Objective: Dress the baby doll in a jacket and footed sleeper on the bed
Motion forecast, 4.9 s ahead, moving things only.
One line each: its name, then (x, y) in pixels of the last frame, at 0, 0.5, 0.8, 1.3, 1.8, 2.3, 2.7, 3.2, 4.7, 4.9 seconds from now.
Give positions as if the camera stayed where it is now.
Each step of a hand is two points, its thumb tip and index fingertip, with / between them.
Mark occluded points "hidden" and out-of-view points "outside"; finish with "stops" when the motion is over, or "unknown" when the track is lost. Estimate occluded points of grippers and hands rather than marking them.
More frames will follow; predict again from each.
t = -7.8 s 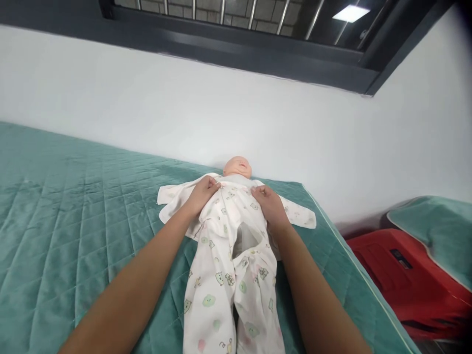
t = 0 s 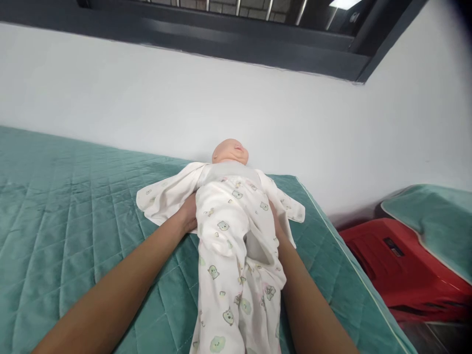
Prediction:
white printed baby pants: hidden hidden (233, 254) (230, 253) (226, 249) (224, 248) (225, 249) (223, 243) stops

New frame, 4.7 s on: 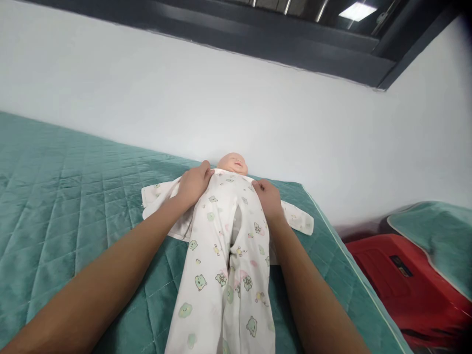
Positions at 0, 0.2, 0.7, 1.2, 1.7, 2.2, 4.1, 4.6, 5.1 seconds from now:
white printed baby pants: (227, 254) (226, 255) (222, 272) (222, 272) (220, 288) (223, 320) (217, 262) (217, 277) (218, 298)
left hand: (212, 171)/(209, 175) (215, 174)/(215, 175) (205, 192)/(215, 177) (166, 348)/(183, 309) outside outside (205, 242)/(210, 226) (195, 243)/(202, 231) (176, 257)/(196, 249)
right hand: (255, 181)/(255, 192) (253, 181)/(252, 185) (254, 194)/(249, 184) outside/(231, 333) outside outside (243, 262)/(231, 249) (252, 282)/(230, 272) (260, 293)/(234, 280)

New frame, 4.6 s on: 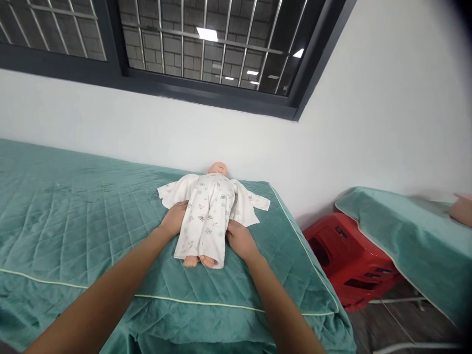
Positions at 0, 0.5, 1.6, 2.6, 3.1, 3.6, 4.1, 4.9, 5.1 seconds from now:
white printed baby jacket: (181, 191) (181, 191) (181, 191) (183, 195) (183, 195) (188, 193) (210, 181) (215, 188) (215, 187)
left hand: (195, 214)/(198, 209) (184, 221)/(195, 218) (191, 230)/(190, 231) (169, 200)/(162, 196) (169, 201)/(166, 199) (168, 198)/(167, 199) (215, 197)/(217, 200) (215, 171)/(216, 174) (216, 170)/(216, 173)
right hand: (228, 230)/(215, 226) (231, 231)/(217, 226) (233, 234)/(225, 234) (260, 206)/(256, 209) (251, 201)/(255, 197) (218, 194)/(216, 192) (222, 170)/(224, 175) (223, 173)/(221, 176) (222, 172)/(219, 174)

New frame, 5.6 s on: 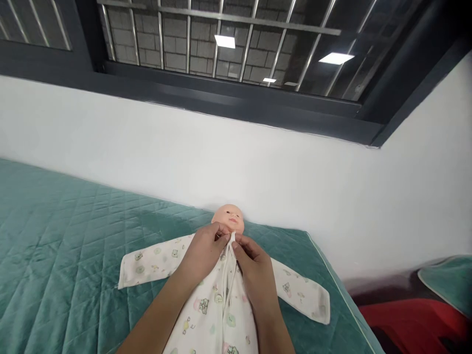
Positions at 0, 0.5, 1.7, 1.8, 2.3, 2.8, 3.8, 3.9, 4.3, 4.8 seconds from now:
white printed baby jacket: (221, 292) (217, 295) (216, 292) (216, 291) (217, 292) (217, 291) (222, 282) (222, 282) (218, 286) (214, 287)
left hand: (227, 233)/(230, 241) (223, 238)/(224, 242) (222, 240)/(232, 240) (223, 240)/(236, 239) (217, 244)/(227, 246) (226, 241)/(230, 239) (218, 232)/(224, 236) (221, 239)/(224, 251) (221, 261)/(221, 270) (223, 260)/(223, 266)
right hand: (235, 242)/(230, 234) (227, 245)/(226, 241) (235, 241)/(231, 240) (235, 243)/(231, 245) (236, 247)/(229, 249) (233, 244)/(226, 237) (241, 256)/(233, 251) (239, 259)/(236, 269) (230, 266)/(234, 275) (230, 255)/(232, 268)

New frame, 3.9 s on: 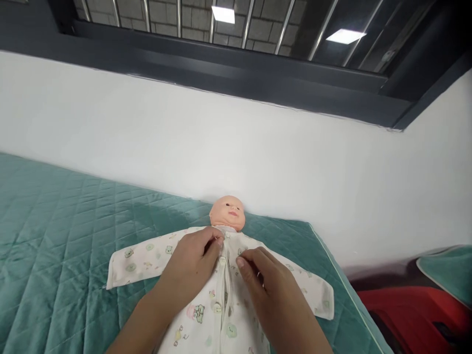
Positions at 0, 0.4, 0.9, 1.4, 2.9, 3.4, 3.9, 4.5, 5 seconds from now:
white printed baby jacket: (221, 288) (217, 293) (213, 295) stops
left hand: (220, 236)/(223, 249) (220, 262)/(220, 272) (221, 261)/(222, 267) (221, 259)/(223, 263) (219, 266)/(223, 248) (215, 266)/(228, 246) (220, 273)/(231, 255) (218, 246)/(224, 239) (224, 242)/(231, 231)
right hand: (240, 260)/(237, 270) (229, 266)/(235, 276) (230, 254)/(232, 268) (227, 261)/(228, 263) (224, 252)/(225, 267) (226, 242)/(228, 261) (230, 237)/(231, 256) (246, 234)/(245, 243) (234, 239)/(232, 235)

